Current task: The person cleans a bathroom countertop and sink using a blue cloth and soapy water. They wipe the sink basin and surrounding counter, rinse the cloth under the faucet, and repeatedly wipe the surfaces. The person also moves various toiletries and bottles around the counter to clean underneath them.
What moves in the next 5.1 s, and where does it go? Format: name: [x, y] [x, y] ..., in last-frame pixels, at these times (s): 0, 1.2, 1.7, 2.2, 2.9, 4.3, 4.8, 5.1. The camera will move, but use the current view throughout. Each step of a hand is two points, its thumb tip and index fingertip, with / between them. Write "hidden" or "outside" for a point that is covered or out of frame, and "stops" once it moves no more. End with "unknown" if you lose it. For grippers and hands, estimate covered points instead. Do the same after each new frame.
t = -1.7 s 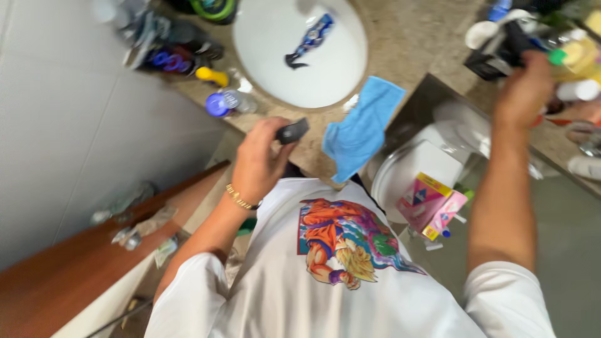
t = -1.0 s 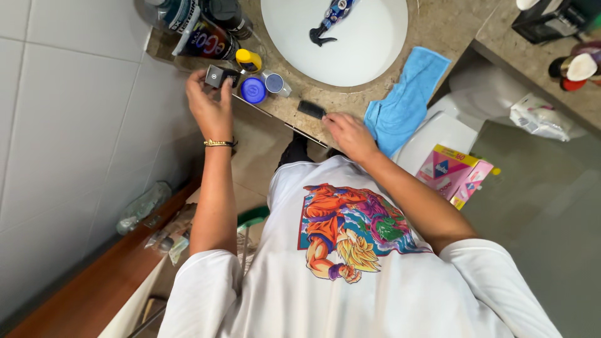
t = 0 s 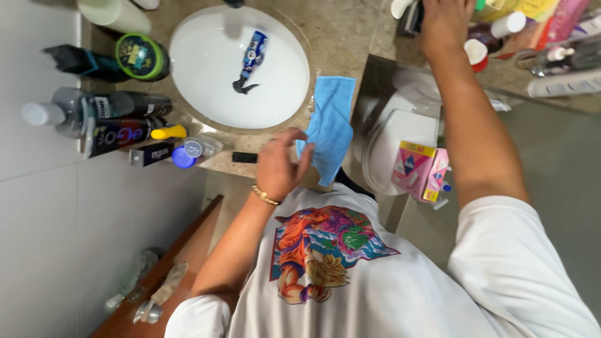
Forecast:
blue cloth: [330, 127] [330, 127] [330, 127] [330, 127] outside outside outside [341, 31]
small white lid: [400, 8] [400, 8] [400, 8] [400, 8] [400, 8] outside outside [281, 7]
left hand: [307, 146]/[296, 133] [246, 175]/[230, 161] [239, 179]/[226, 164] [240, 169]/[232, 152] [265, 108]/[260, 93] outside outside [269, 15]/[276, 6]

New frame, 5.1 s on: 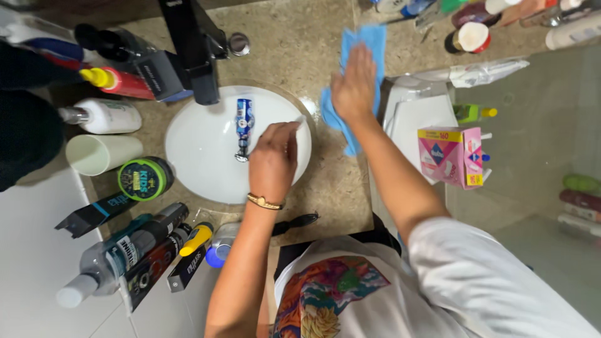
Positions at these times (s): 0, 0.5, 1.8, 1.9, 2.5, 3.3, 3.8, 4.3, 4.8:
blue cloth: [355, 86] [345, 162] [376, 232] [389, 221] [363, 171] stops
small white lid: [299, 122] [284, 129] [345, 185] [349, 191] [349, 200] stops
blue tube with white edge: [395, 7] [395, 7] [395, 7] [395, 7] [395, 7] outside [323, 119] [340, 198] [315, 275]
translucent blue tube: [416, 8] [416, 8] [416, 8] [416, 8] [416, 8] [416, 8] [390, 73] [358, 155] [314, 260]
left hand: [289, 137]/[293, 126] [277, 137]/[280, 130] [344, 207]/[350, 196] [349, 213]/[354, 203] [361, 215]/[354, 211] outside [323, 117]/[317, 111] [340, 204]/[337, 196] [300, 284]/[307, 270]
right hand: [334, 77]/[352, 48] [323, 155]/[317, 130] [387, 228]/[380, 220] [403, 209]/[394, 203] [396, 108]/[406, 89] [470, 45]/[483, 30] outside [360, 139]/[359, 130] [325, 265]/[311, 255]

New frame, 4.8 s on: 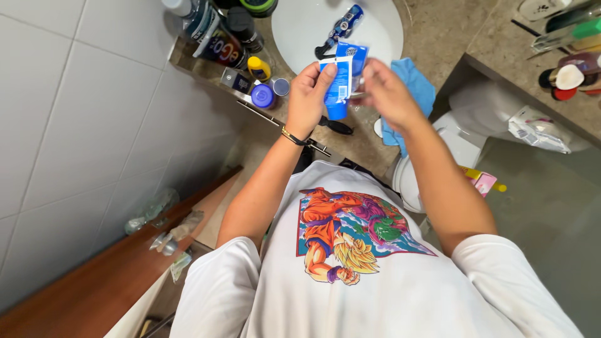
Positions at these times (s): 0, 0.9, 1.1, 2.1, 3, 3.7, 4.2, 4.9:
blue tube with white edge: [337, 87] [276, 111] [214, 92] [219, 72] [219, 72] hidden hidden hidden
translucent blue tube: [354, 64] [364, 96] [347, 97] [253, 104] [236, 89] hidden hidden [251, 49]
clear bottle with green cap: [568, 35] [568, 35] [568, 35] [568, 35] [568, 35] [568, 35] [579, 32] [479, 38]
left hand: [331, 68]/[339, 71] [261, 106]/[269, 103] [209, 94]/[208, 91] [254, 128]/[236, 104] [241, 98]/[227, 91] [492, 101]/[500, 72] [600, 46]/outside [504, 32]/[499, 27]
right hand: [364, 69]/[351, 65] [363, 101]/[359, 98] [350, 98]/[342, 102] [256, 113]/[259, 102] [375, 126]/[375, 113] [553, 116]/[577, 114] [568, 120]/[585, 111] [550, 42]/[565, 33]

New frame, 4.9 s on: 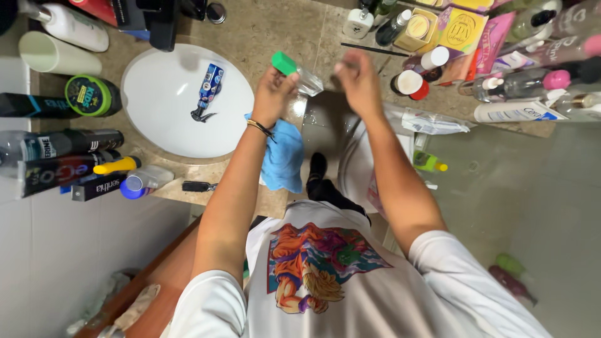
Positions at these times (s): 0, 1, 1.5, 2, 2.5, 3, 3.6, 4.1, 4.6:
clear bottle with green cap: [297, 74] [245, 89] [233, 48] [236, 14] outside stops
small white bottle: [358, 23] [308, 22] outside stops
dark bottle with black cap: [366, 9] [366, 9] [366, 9] [366, 9] outside [234, 30] [256, 21] stops
olive green glass bottle: [383, 13] [383, 13] [383, 13] [403, 5] [397, 1] [259, 16] [275, 12] stops
dark bottle with white cap: [393, 28] [393, 28] [393, 28] [393, 28] [393, 28] [393, 28] [402, 17] [378, 26] [276, 57]
thin black makeup brush: [374, 50] [374, 50] [374, 50] [374, 50] [374, 50] [374, 50] [374, 50] [374, 50] [395, 49]
left hand: [297, 74]/[294, 69] [232, 89]/[225, 82] [234, 47]/[220, 41] [246, 22]/outside [373, 6]/outside [247, 30]/[227, 14] [259, 34]/[230, 16] [368, 50]/[356, 16] [291, 58]/[274, 44]
right hand: [341, 67]/[351, 53] [299, 26]/[308, 9] [267, 14]/outside outside [382, 1]/outside [251, 21]/outside [399, 8]/outside [377, 20]/[389, 4] [379, 49]/[381, 39]

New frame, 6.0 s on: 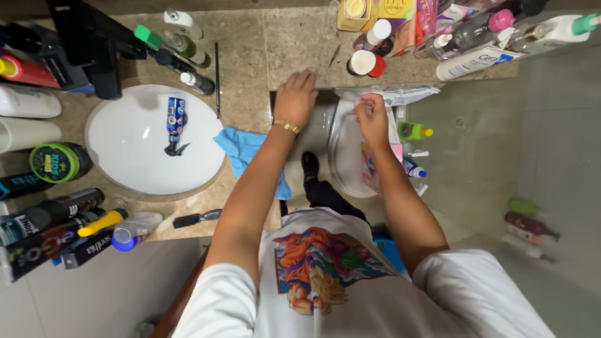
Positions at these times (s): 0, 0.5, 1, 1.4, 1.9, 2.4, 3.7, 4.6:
blue cloth: [242, 152] [242, 152] [242, 152] [242, 152] [245, 225] [263, 229] [262, 58] [271, 120]
small white lid: [241, 206] [241, 206] [241, 206] [241, 206] [241, 206] [241, 206] [198, 202] [212, 200]
small metal tweezers: [334, 54] [332, 65] [228, 103] [231, 113] stops
dark jar with white lid: [362, 63] [362, 63] [348, 81] [271, 113] [234, 141] stops
left hand: [313, 92]/[310, 72] [327, 71]/[325, 69] [229, 112]/[226, 115] [229, 132]/[223, 132] [269, 214]/[259, 199] [260, 245]/[247, 232] [237, 191]/[223, 173] [256, 188]/[254, 173]
right hand: [355, 104]/[361, 99] [364, 108]/[373, 97] [336, 89]/[349, 71] [267, 123]/[268, 108] [253, 184]/[255, 164] [288, 204]/[283, 195] [235, 79]/[240, 52] [275, 123]/[277, 121]

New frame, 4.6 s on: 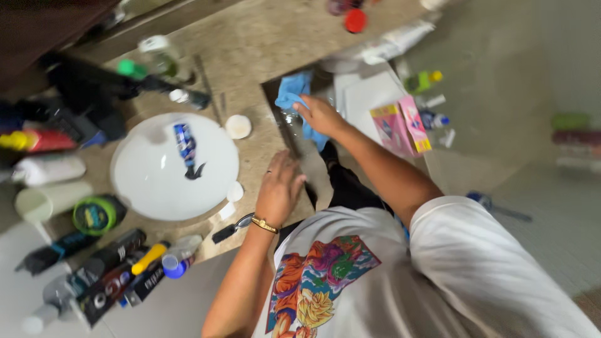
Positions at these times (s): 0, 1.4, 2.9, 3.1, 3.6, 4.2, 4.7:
blue cloth: [299, 99] [432, 99] [411, 264] [383, 302] [368, 283] [360, 239] [386, 234]
green soap bottle with yellow cap: [423, 82] [418, 90] [342, 201] [324, 212] [316, 216] [316, 221] [322, 218]
left hand: [303, 176]/[296, 161] [448, 175]/[446, 166] [360, 265]/[326, 256] [339, 277]/[298, 275] [332, 278]/[294, 273] [332, 287]/[300, 266] [334, 302]/[305, 265]
right hand: [297, 102]/[299, 100] [441, 80]/[451, 74] [387, 307]/[366, 290] [354, 313]/[345, 275] [343, 294]/[341, 267] [356, 297]/[343, 290] [369, 315]/[330, 272]

